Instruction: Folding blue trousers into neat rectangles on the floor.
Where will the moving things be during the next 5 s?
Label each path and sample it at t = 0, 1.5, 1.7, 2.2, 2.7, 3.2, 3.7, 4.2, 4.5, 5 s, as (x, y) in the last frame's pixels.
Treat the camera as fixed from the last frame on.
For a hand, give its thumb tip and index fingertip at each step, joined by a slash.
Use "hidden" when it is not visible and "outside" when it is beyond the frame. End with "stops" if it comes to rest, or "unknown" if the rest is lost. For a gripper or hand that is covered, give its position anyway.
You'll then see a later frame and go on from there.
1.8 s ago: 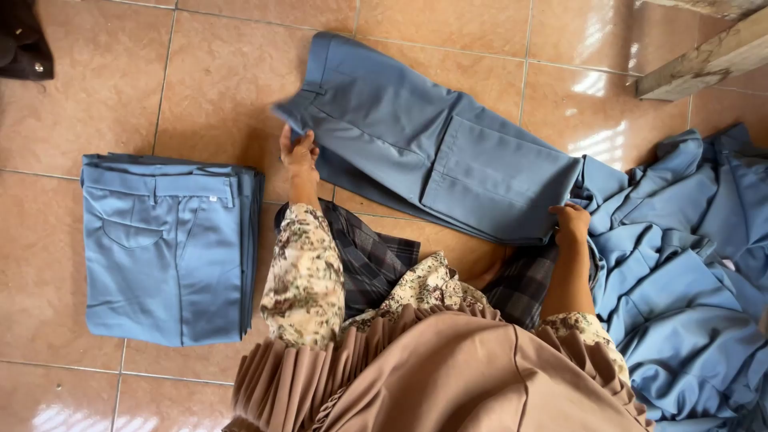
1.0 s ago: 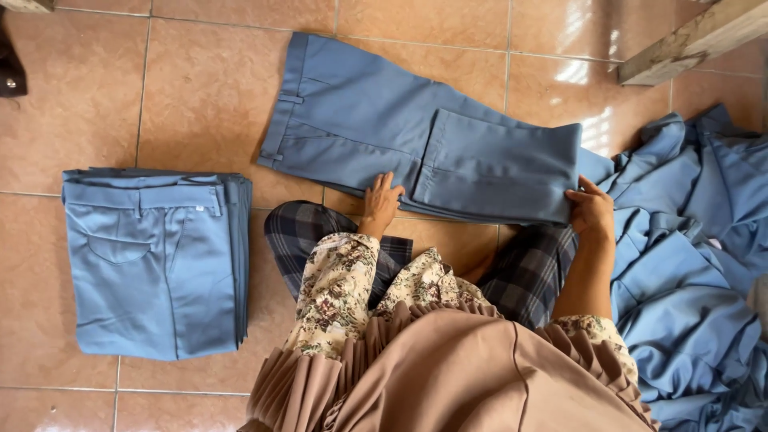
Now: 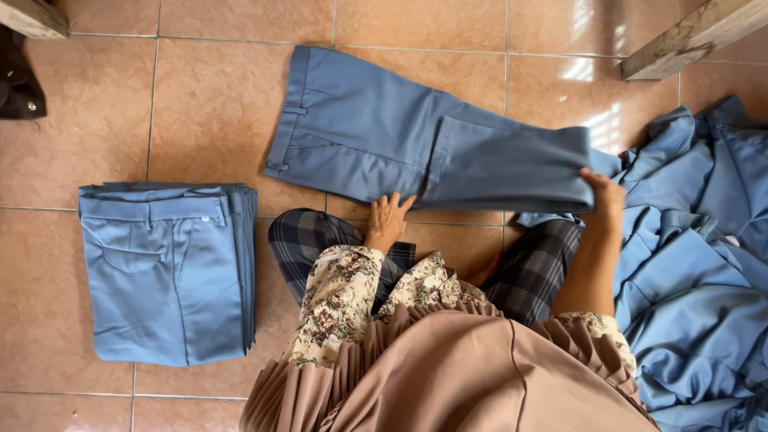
blue trousers: (420, 138) (421, 150) (421, 155) (360, 168) (417, 150) (408, 159) (397, 188) (128, 223) (148, 275) (157, 273)
left hand: (404, 219)/(413, 195) (373, 195)/(347, 188) (388, 196)/(369, 197) (366, 187)/(351, 171) (422, 204)/(416, 213) (401, 202)/(378, 206) (377, 209)/(354, 196) (108, 309)/(75, 303) (147, 357)/(150, 365) (156, 361)/(146, 368)
right hand: (589, 173)/(587, 172) (438, 223)/(452, 185) (441, 227)/(455, 187) (421, 223)/(408, 201) (437, 211)/(438, 219) (435, 206)/(430, 210) (464, 167)/(468, 179) (178, 131)/(188, 107) (184, 227)/(198, 188) (199, 220)/(204, 189)

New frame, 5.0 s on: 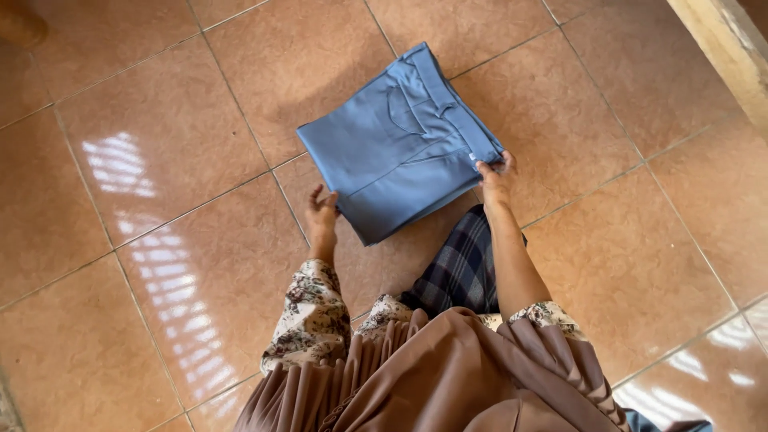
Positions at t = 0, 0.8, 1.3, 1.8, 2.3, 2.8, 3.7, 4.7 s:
left hand: (335, 193)/(319, 186) (511, 180)/(516, 149) (645, 327)/(673, 309) outside outside outside outside outside
right hand: (477, 162)/(503, 150) (536, 193)/(567, 168) (668, 360)/(713, 363) outside outside outside outside outside

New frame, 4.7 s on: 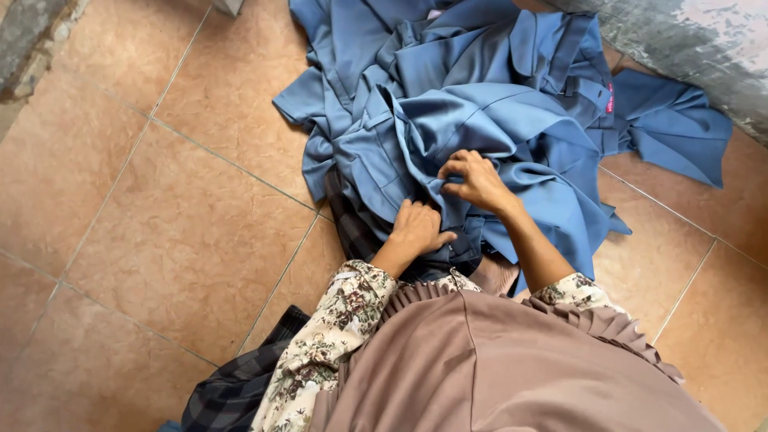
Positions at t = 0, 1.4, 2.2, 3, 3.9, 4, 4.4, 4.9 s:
blue trousers: (492, 156) (419, 179) (392, 190) (398, 194) (291, 237) (289, 239) (268, 247) (235, 295)
left hand: (453, 235)/(431, 222) (309, 228)/(295, 218) (271, 274)/(252, 273) (288, 256)/(289, 259) (156, 306)/(157, 316) (155, 315)/(156, 322) (131, 351)/(136, 363) outside/(168, 419)
right hand: (443, 192)/(443, 180) (309, 168)/(306, 154) (293, 280)/(278, 267) (310, 277)/(302, 265) (299, 302)/(282, 309) (302, 313)/(290, 305) (288, 280)/(291, 277) (245, 330)/(252, 322)

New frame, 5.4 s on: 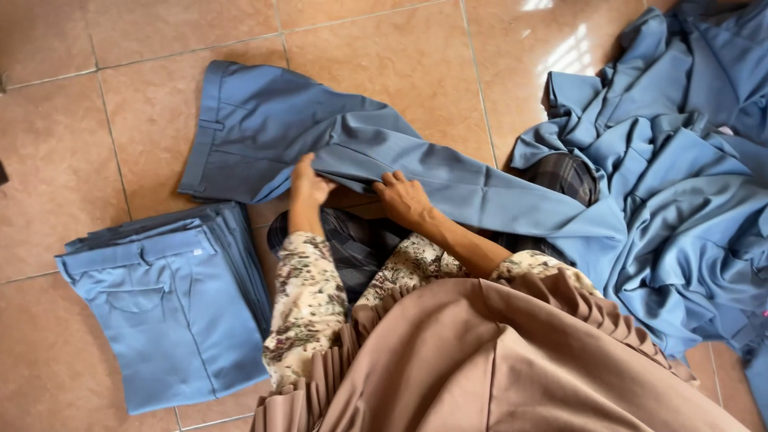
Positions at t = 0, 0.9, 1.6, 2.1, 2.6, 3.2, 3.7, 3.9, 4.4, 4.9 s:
blue trousers: (384, 156) (319, 146) (321, 139) (317, 144) (318, 142) (327, 141) (317, 150) (314, 150) (378, 143) (317, 145)
left hand: (308, 150)/(317, 158) (180, 142)/(205, 148) (181, 175)/(194, 184) (247, 189)/(222, 199) (354, 198)/(352, 192) (362, 203)/(359, 196) (356, 209)/(355, 191) (361, 214)/(358, 182) (445, 217)/(462, 184) (324, 168)/(336, 182)
right hand: (382, 197)/(381, 189) (441, 187)/(440, 176) (498, 162)/(488, 165) (494, 164)/(503, 153) (496, 158)/(503, 148) (498, 163)/(511, 157) (482, 165)/(501, 153) (500, 147)/(505, 146) (607, 98)/(596, 83) (397, 155)/(405, 132)

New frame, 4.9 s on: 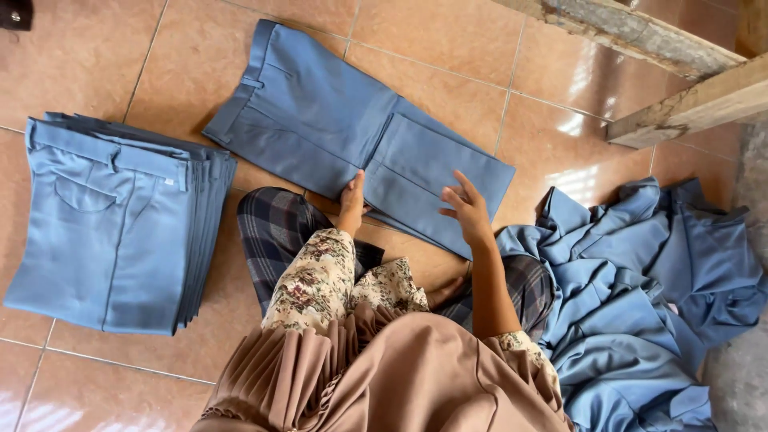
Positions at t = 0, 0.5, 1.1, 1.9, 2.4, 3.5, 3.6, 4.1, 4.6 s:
blue trousers: (366, 144) (364, 143) (459, 173) (435, 170) (429, 177) (374, 152) (406, 144) (440, 165) (424, 180)
left hand: (363, 166)/(363, 183) (362, 196)/(365, 179) (459, 226)/(460, 222) (370, 200)/(351, 176) (369, 210)/(351, 187) (417, 161)/(397, 145) (468, 160)/(454, 126) (403, 215)/(396, 220) (403, 217)/(381, 211)
right hand: (443, 189)/(456, 173) (473, 228)/(482, 222) (527, 183)/(544, 164) (436, 239)/(452, 216) (431, 245)/(455, 213) (413, 230)/(411, 221) (429, 221)/(418, 216) (441, 232)/(435, 231) (480, 215)/(477, 219)

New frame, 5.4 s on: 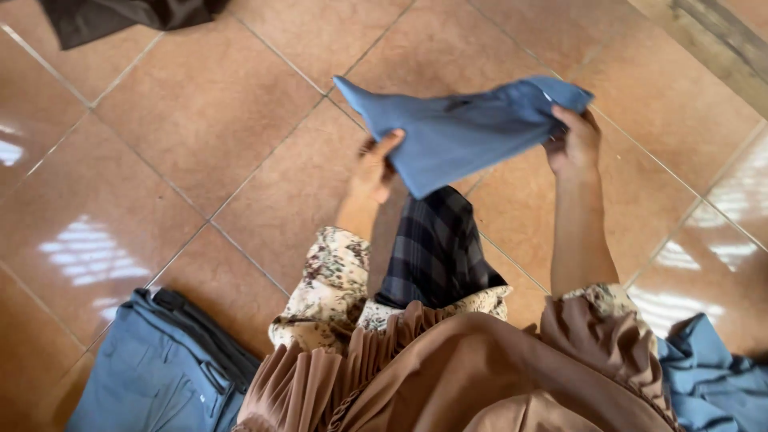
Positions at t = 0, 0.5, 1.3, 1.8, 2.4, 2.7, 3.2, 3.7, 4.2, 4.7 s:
blue trousers: (462, 130) (323, 137) (323, 137) (323, 137) (323, 137) (323, 137) hidden hidden hidden hidden
blue trousers: hidden hidden hidden hidden outside outside outside outside outside (724, 425)
left hand: (400, 134)/(393, 127) (300, 211)/(275, 220) (322, 145)/(290, 118) (460, 153)/(453, 115) (624, 279)/(652, 247) (661, 379)/(712, 368) outside outside (681, 412)/(661, 385) (756, 378)/outside
right hand: (554, 104)/(572, 96) (411, 139)/(434, 132) (369, 146)/(370, 112) (490, 169)/(512, 141) (662, 307)/(707, 308) (694, 418)/outside outside outside outside outside

